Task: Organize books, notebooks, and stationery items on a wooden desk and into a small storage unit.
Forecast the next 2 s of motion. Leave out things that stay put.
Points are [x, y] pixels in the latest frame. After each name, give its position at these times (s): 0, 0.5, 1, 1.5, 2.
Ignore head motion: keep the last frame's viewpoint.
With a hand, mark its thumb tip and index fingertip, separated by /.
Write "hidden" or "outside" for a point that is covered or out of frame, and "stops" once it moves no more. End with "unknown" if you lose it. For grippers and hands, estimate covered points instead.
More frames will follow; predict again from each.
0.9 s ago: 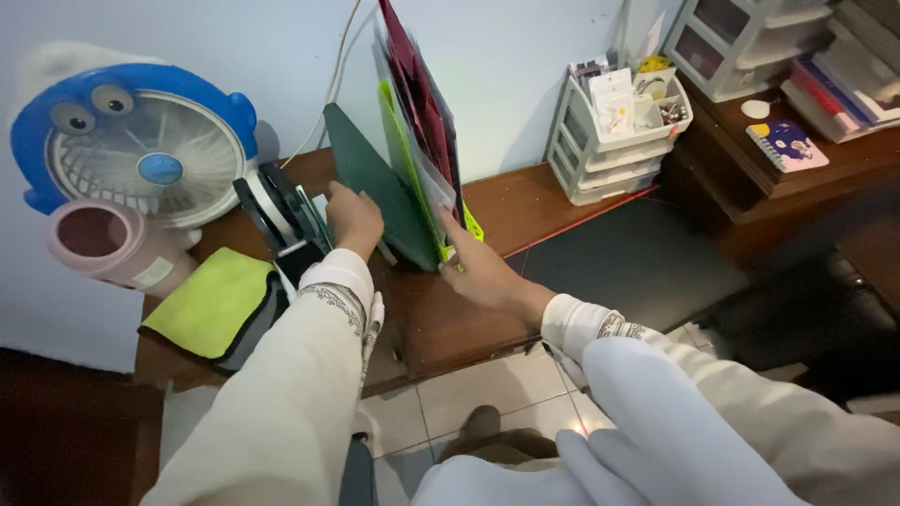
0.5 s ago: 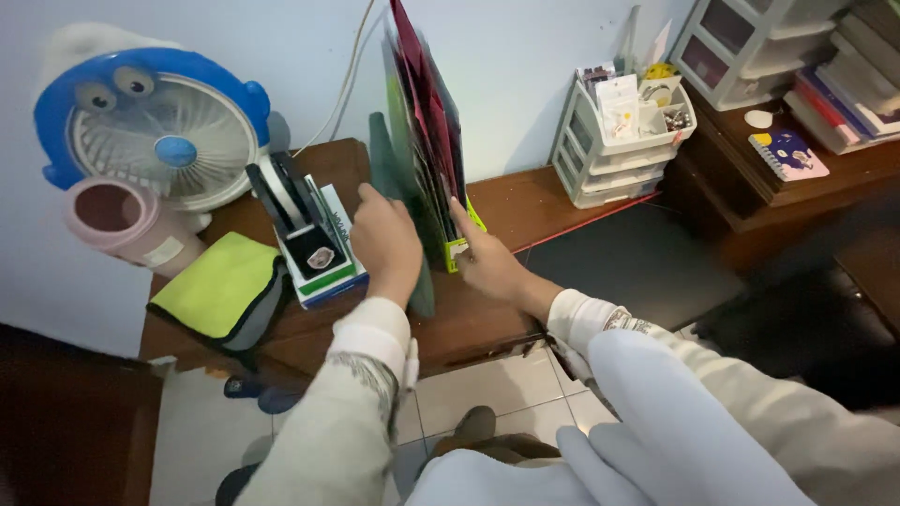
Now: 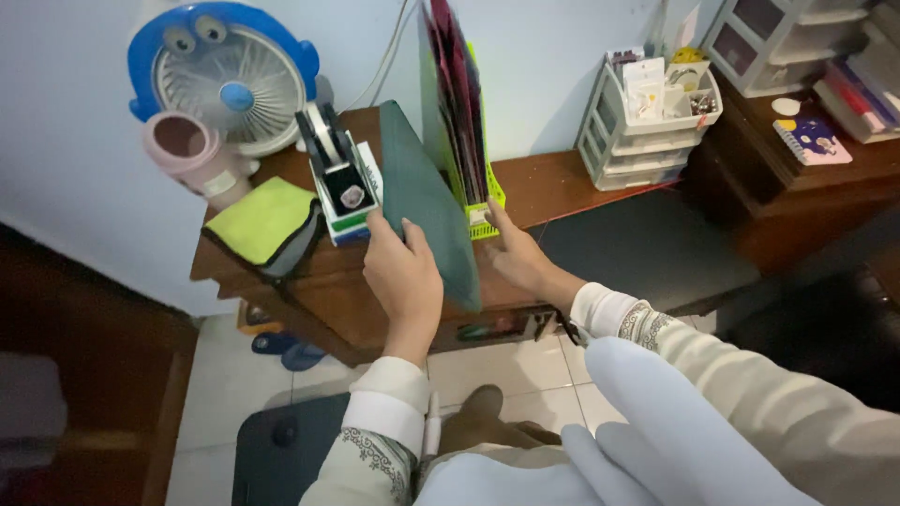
teal laptop sleeve: [429, 208] [464, 287] [626, 300] [705, 266] [686, 254]
left hand: [406, 220]/[386, 207] [417, 351]/[404, 335] [581, 350]/[560, 325] [641, 289]/[618, 280] [636, 283]/[612, 281]
right hand: [488, 250]/[490, 196] [547, 304]/[573, 290] [669, 328]/[647, 322] [733, 300]/[743, 285] [711, 285]/[706, 284]

